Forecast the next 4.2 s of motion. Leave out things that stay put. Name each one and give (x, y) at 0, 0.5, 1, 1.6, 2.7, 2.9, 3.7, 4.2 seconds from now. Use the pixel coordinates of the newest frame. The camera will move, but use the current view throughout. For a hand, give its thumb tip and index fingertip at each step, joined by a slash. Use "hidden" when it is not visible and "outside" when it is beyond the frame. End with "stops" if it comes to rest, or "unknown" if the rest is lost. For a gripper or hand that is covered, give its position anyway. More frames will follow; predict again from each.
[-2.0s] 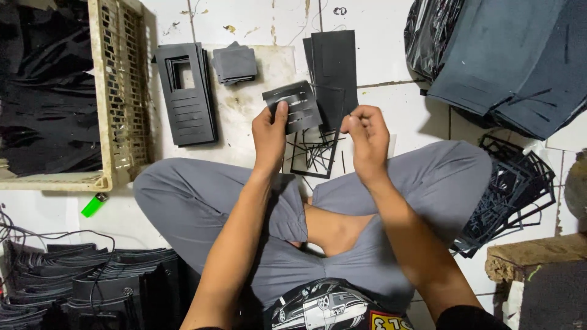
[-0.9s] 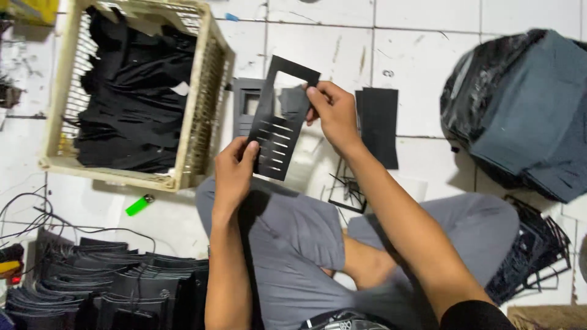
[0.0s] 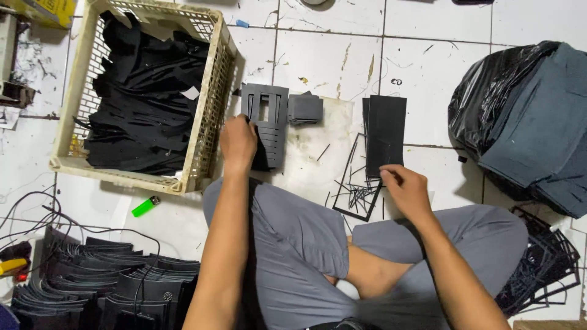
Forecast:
thin black rectangular offcut frame: (360, 179) (360, 179) (360, 179) (360, 179) (360, 179) (358, 175) (528, 285) (582, 326)
left hand: (251, 126)/(246, 125) (252, 118)/(245, 118) (233, 106)/(235, 105) (369, 165)/(370, 161) (344, 167)/(337, 152) (344, 175)/(334, 166) (457, 222)/(456, 213) outside
right hand: (385, 175)/(382, 171) (389, 168)/(384, 165) (404, 163)/(405, 159) (399, 166)/(403, 163) (383, 179)/(375, 173) (374, 189)/(379, 183) (563, 311)/(551, 299) outside

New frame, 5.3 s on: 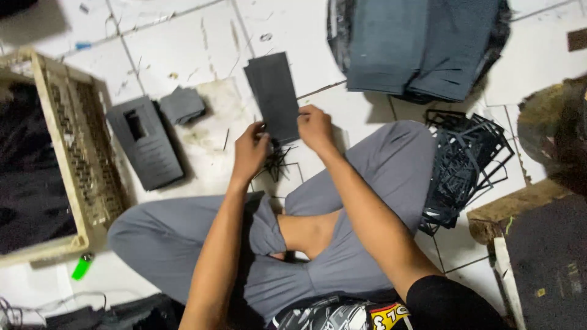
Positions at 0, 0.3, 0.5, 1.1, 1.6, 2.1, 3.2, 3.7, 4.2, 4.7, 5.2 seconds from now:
black slotted wallet panel with window: (275, 97) (280, 97) (281, 98) (273, 120) (282, 132) (280, 129) (292, 165) (285, 160) (293, 140) (275, 148) (281, 156)
small black rectangular cutout: hidden hidden hidden (265, 102) (275, 117) (274, 117) (238, 101) (195, 100) stops
left hand: (267, 136)/(264, 123) (261, 128)/(257, 115) (265, 128)/(259, 115) (250, 113)/(256, 115) (257, 117)/(267, 117) (261, 115)/(266, 119) (275, 132)/(276, 135) (256, 123)/(259, 113) (260, 121)/(274, 129) (276, 125)/(270, 136) (280, 128)/(279, 136)
right hand: (302, 118)/(298, 113) (305, 115)/(305, 111) (301, 109)/(303, 112) (288, 126)/(284, 119) (273, 119)/(270, 99) (280, 114)/(294, 77) (246, 105)/(245, 97) (238, 94)/(234, 75) (303, 118)/(300, 106) (281, 125)/(279, 125) (283, 118)/(283, 125)

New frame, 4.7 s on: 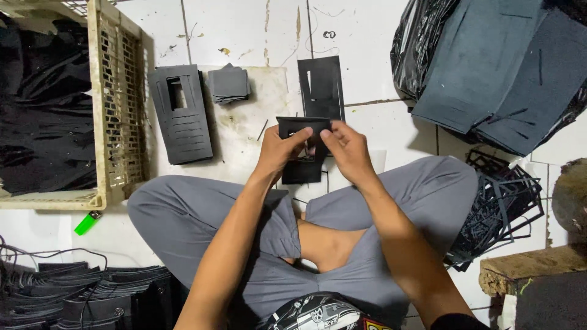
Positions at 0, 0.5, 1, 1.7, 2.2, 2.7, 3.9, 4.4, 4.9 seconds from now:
black slotted wallet panel with window: (303, 151) (306, 161) (308, 160) (319, 154) (312, 163) (312, 157) (252, 96) (286, 107) (303, 138)
thin black rectangular offcut frame: hidden (318, 161) (317, 161) (322, 154) (312, 156) (303, 155) stops
left hand: (313, 130)/(304, 140) (316, 134)/(313, 141) (315, 133)/(307, 142) (293, 120)/(304, 123) (303, 123)/(312, 129) (292, 116)/(279, 99) (277, 109)/(273, 111) (285, 111)/(288, 109) (297, 124)/(300, 132)
right hand: (320, 131)/(316, 131) (324, 126)/(323, 133) (325, 126)/(324, 132) (341, 114)/(340, 108) (309, 133)/(311, 134) (329, 126)/(327, 132) (310, 153)/(301, 130) (297, 159)/(298, 166) (339, 116)/(314, 121)

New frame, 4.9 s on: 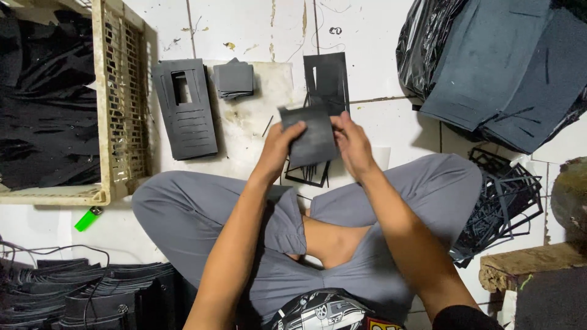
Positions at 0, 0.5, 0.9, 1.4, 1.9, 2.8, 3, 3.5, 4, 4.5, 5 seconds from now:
black slotted wallet panel with window: (308, 136) (315, 111) (313, 122) (306, 107) (308, 108) (297, 102) (305, 109) (301, 110) (304, 101) (305, 114) (303, 110)
left hand: (302, 122)/(304, 129) (299, 118)/(307, 117) (308, 123)/(314, 129) (289, 110)/(294, 109) (298, 116)/(303, 117) (278, 105)/(284, 104) (288, 110)/(293, 109) (290, 111)/(293, 110) (288, 112)/(291, 109) (313, 117)/(311, 121) (313, 121)/(313, 131)
right hand: (345, 114)/(319, 119) (328, 122)/(346, 98) (324, 121)/(322, 131) (325, 126)/(324, 134) (313, 130)/(314, 121) (336, 126)/(338, 129) (314, 132)/(317, 122) (309, 135)/(311, 122) (344, 113)/(338, 118) (312, 132)/(318, 123) (319, 126)/(317, 124)

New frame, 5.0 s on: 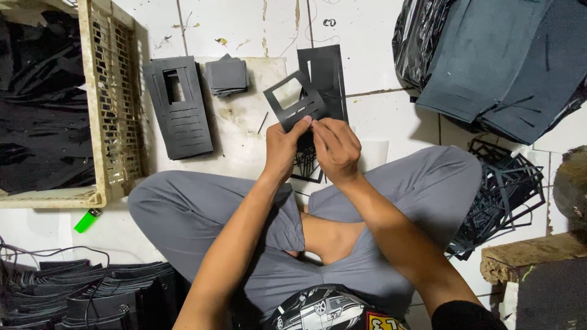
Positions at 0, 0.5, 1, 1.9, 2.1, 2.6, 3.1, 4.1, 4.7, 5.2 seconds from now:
black slotted wallet panel with window: (298, 107) (287, 105) (293, 109) (304, 114) (308, 116) (313, 119) (305, 112) (289, 99) (301, 109) (303, 115)
left hand: (309, 118)/(309, 128) (291, 110)/(291, 114) (290, 109)/(294, 106) (305, 116)/(307, 120) (306, 118)/(308, 118) (301, 117)/(306, 125) (295, 116)/(299, 125) (281, 107)/(287, 109) (309, 119)/(303, 115) (308, 122)/(301, 117)
right hand: (315, 123)/(312, 121) (306, 132)/(304, 132) (322, 123)/(325, 117) (314, 126)/(317, 126) (316, 127)/(320, 126) (313, 127)/(314, 123) (299, 129)/(307, 124) (375, 99)/(366, 106) (317, 126)/(317, 125) (314, 131)/(315, 136)

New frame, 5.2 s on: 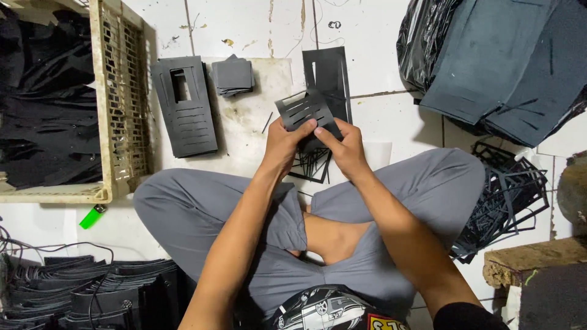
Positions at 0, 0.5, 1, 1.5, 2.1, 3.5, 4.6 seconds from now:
black slotted wallet panel with window: (308, 115) (310, 115) (307, 110) (304, 108) (306, 106) (300, 102) (310, 115)
left hand: (312, 121)/(306, 117) (306, 114)/(306, 115) (303, 117)/(302, 117) (307, 120)/(297, 111) (310, 121)/(301, 110) (305, 114)/(305, 123) (309, 130)/(309, 129)
right hand: (318, 130)/(319, 135) (323, 124)/(320, 119) (319, 121)/(317, 123) (320, 124)/(321, 134) (314, 126)/(314, 125) (314, 128)/(321, 113) (333, 104)/(327, 115)

